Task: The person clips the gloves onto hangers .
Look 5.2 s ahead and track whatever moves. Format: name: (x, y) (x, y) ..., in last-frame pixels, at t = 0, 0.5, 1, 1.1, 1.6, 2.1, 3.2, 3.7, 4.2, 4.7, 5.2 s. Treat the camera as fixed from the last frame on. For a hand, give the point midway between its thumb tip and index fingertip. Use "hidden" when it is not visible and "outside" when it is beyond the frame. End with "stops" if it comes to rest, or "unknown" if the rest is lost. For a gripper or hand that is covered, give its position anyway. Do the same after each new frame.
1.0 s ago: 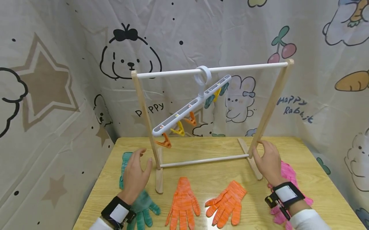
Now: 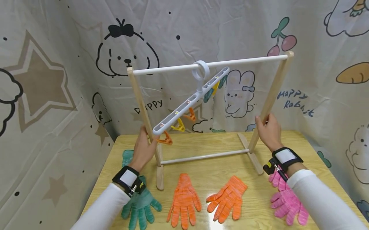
wooden rack with white rails: (213, 65) (212, 64) (212, 64) (211, 64) (212, 64) (212, 64) (213, 66) (214, 67) (214, 68) (216, 70) (216, 72)
white hanger with colored clips: (196, 96) (196, 96) (196, 95) (196, 95) (194, 97) (197, 94) (196, 96) (196, 98) (196, 100) (197, 102) (196, 104)
left hand: (152, 129) (152, 128) (151, 129) (150, 129) (150, 127) (150, 128) (150, 128) (150, 130) (150, 132) (150, 131) (151, 140)
right hand: (252, 116) (252, 115) (252, 116) (252, 116) (252, 115) (253, 116) (255, 119) (256, 121) (256, 122) (258, 124) (259, 126)

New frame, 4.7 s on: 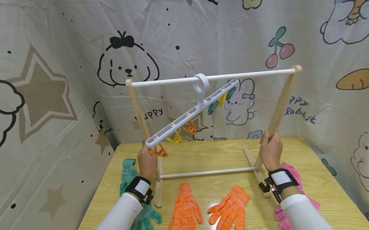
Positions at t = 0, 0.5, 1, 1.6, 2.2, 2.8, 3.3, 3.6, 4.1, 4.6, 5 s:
wooden rack with white rails: (215, 77) (216, 79) (216, 80) (218, 82) stops
white hanger with colored clips: (197, 109) (196, 112) (198, 112) (197, 115) (198, 116) stops
left hand: (150, 139) (151, 148) (150, 141) (152, 146) (150, 143) (149, 146) (150, 143) (149, 145) (149, 149) (145, 163) (147, 176)
right hand: (259, 131) (260, 133) (261, 135) (263, 137) (263, 139) (263, 139) (263, 140) (263, 140) (263, 143) (266, 161) (245, 178)

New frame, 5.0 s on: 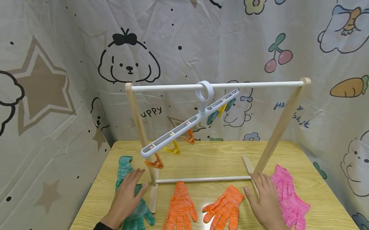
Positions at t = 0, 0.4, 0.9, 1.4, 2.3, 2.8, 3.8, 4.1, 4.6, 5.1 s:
left hand: (144, 174) (146, 181) (152, 186) (157, 190) (158, 198) (165, 203) (178, 200) (177, 202) stops
right hand: (241, 178) (227, 183) (214, 185) (205, 190) (203, 205) (201, 210) (202, 208) (201, 206) (199, 204) (199, 203)

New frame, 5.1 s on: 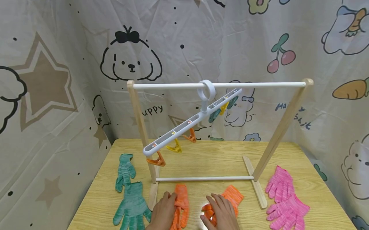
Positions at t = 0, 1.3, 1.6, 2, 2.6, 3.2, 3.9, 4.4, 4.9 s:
orange knit glove: (180, 205) (176, 202) (174, 200) (172, 197) (168, 194) (165, 192) (162, 188) (162, 185) (160, 184)
left hand: (175, 201) (170, 201) (168, 199) (167, 198) (162, 197) (160, 194) (157, 192) (155, 189) (153, 189)
right hand: (199, 202) (198, 202) (199, 202) (199, 201) (197, 197) (191, 190) (184, 176) (173, 169) (160, 162)

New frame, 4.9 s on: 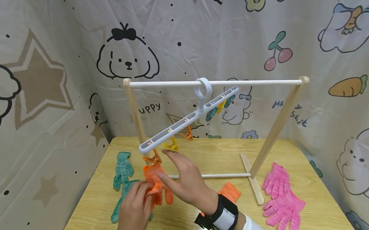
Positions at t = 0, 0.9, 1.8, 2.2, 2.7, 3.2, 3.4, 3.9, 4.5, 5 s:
right hand: (157, 160) (144, 155) (142, 154) (141, 155) (143, 155) (143, 156) (143, 156) (141, 157) (142, 154) (141, 152)

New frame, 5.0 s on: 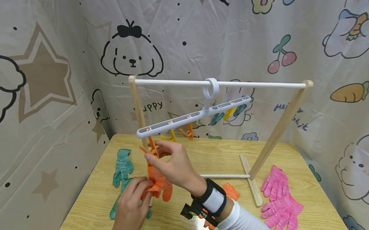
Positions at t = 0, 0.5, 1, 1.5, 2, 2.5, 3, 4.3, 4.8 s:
right hand: (144, 150) (142, 151) (143, 150) (145, 146) (144, 147) (143, 148) (142, 149) (145, 151) (154, 154)

